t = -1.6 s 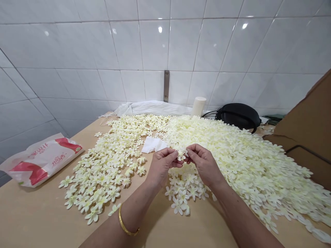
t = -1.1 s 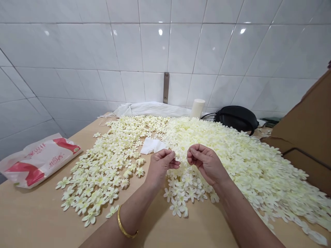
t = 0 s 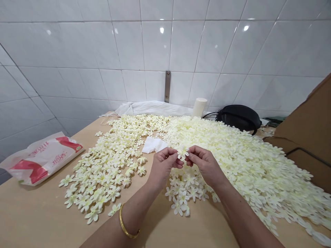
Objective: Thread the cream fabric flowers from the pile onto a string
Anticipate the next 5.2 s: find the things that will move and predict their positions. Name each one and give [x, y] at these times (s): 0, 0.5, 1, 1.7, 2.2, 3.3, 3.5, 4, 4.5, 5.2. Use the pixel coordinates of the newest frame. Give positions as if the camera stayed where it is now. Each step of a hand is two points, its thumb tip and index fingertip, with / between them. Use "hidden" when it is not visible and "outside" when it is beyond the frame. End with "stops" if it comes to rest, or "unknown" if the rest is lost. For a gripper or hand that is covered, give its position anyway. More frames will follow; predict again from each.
left hand: [181, 154]/[178, 155] [178, 155]/[176, 150] [184, 155]/[179, 153] [184, 155]/[182, 160] [188, 157]/[184, 159] [184, 155]/[181, 159] [184, 155]/[182, 158] [185, 154]/[182, 157] [182, 154]/[178, 159] [182, 155]/[181, 164]
right hand: [186, 153]/[188, 157] [184, 157]/[186, 160] [182, 152]/[180, 159] [185, 153]/[182, 157] [187, 153]/[187, 159] [184, 153]/[190, 161] [184, 153]/[192, 161] [190, 149]/[191, 155] [190, 155]/[183, 152] [183, 158]/[181, 161]

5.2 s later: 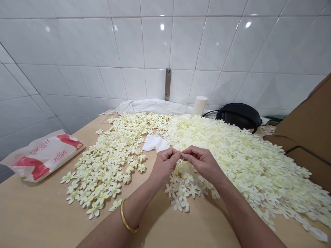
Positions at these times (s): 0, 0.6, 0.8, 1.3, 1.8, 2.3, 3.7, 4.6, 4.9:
left hand: [182, 152]/[181, 162] [183, 157]/[184, 163] [183, 157]/[183, 163] [181, 156]/[178, 163] [183, 155]/[182, 161] [181, 153]/[175, 162] [180, 154]/[178, 146] [183, 153]/[176, 155] [180, 148]/[172, 157]
right hand: [182, 155]/[181, 159] [184, 156]/[182, 161] [184, 155]/[183, 162] [203, 144]/[201, 142] [186, 154]/[180, 157] [208, 142]/[207, 137] [185, 153]/[180, 151] [181, 150]/[187, 159] [186, 149]/[185, 151]

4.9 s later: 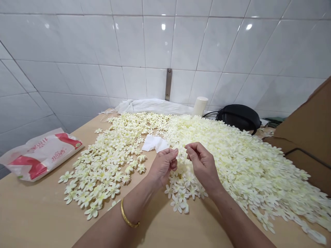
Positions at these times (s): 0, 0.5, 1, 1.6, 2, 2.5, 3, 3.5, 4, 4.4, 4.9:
left hand: [181, 149]/[172, 158] [175, 143]/[177, 154] [182, 155]/[179, 158] [181, 154]/[179, 157] [177, 154]/[173, 156] [182, 153]/[176, 155] [184, 156]/[180, 161] [185, 153]/[182, 157] [184, 156]/[181, 160] [189, 157]/[187, 157] [185, 156]/[182, 159]
right hand: [187, 149]/[185, 152] [181, 155]/[179, 153] [184, 154]/[178, 154] [183, 156]/[177, 158] [189, 147]/[188, 155] [184, 153]/[180, 157] [183, 152]/[183, 158] [185, 152]/[190, 160] [187, 148]/[196, 161] [185, 151]/[195, 162] [193, 145]/[196, 158]

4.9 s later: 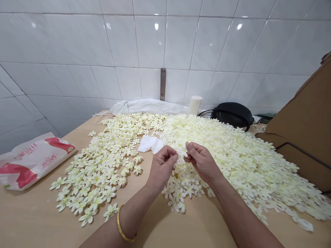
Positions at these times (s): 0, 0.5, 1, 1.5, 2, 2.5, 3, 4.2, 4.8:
cream fabric flower stack: [181, 153] [180, 150] [179, 153] [177, 153] [173, 153] [174, 153] [176, 152] stops
left hand: [179, 155]/[177, 159] [176, 151]/[174, 155] [176, 152]/[174, 156] [177, 152]/[174, 154] [173, 154]/[171, 147] [177, 156]/[173, 147] [175, 154]/[172, 149] [175, 157]/[174, 149] [169, 156]/[176, 154]
right hand: [187, 144]/[191, 157] [187, 150]/[191, 153] [188, 146]/[189, 150] [198, 139]/[203, 147] [197, 142]/[193, 143] [182, 158]/[175, 163] [180, 153]/[178, 161] [178, 155]/[174, 157] [184, 148]/[186, 153]

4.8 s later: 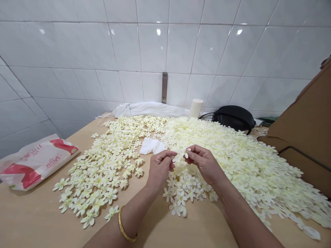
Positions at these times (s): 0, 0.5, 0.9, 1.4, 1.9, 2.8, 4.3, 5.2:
left hand: [171, 159]/[177, 157] [184, 160]/[181, 167] [183, 160]/[182, 166] [178, 151]/[180, 160] [181, 157]/[180, 162] [180, 153]/[179, 160] [185, 157]/[182, 163] [185, 157]/[184, 163]
right hand: [186, 151]/[187, 156] [180, 155]/[179, 159] [180, 155]/[180, 160] [181, 155]/[187, 162] [182, 153]/[186, 161] [185, 148]/[192, 161] [183, 152]/[194, 162] [185, 150]/[199, 162]

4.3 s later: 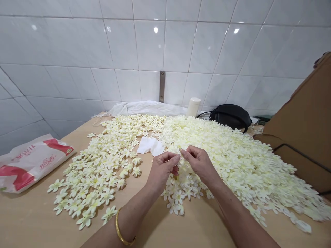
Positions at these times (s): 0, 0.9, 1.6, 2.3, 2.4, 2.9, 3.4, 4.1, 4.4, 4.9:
cream fabric flower stack: [137, 161] [137, 161] [137, 161] [137, 161] [137, 161] [137, 161] [136, 161] [147, 152] [177, 152] [177, 159]
left hand: [182, 156]/[179, 161] [182, 156]/[181, 161] [179, 159]/[175, 149] [177, 155]/[173, 159] [176, 154]/[172, 157] [173, 154]/[170, 155] [135, 154]/[139, 159] [150, 147]/[148, 153] [177, 147]/[176, 153] [175, 153]/[173, 164]
right hand: [180, 151]/[191, 160] [182, 148]/[196, 160] [178, 153]/[176, 158] [179, 149]/[191, 163] [181, 148]/[193, 161] [191, 144]/[190, 148] [189, 147]/[188, 154] [182, 150]/[181, 157] [178, 153]/[178, 151] [178, 153]/[177, 158]

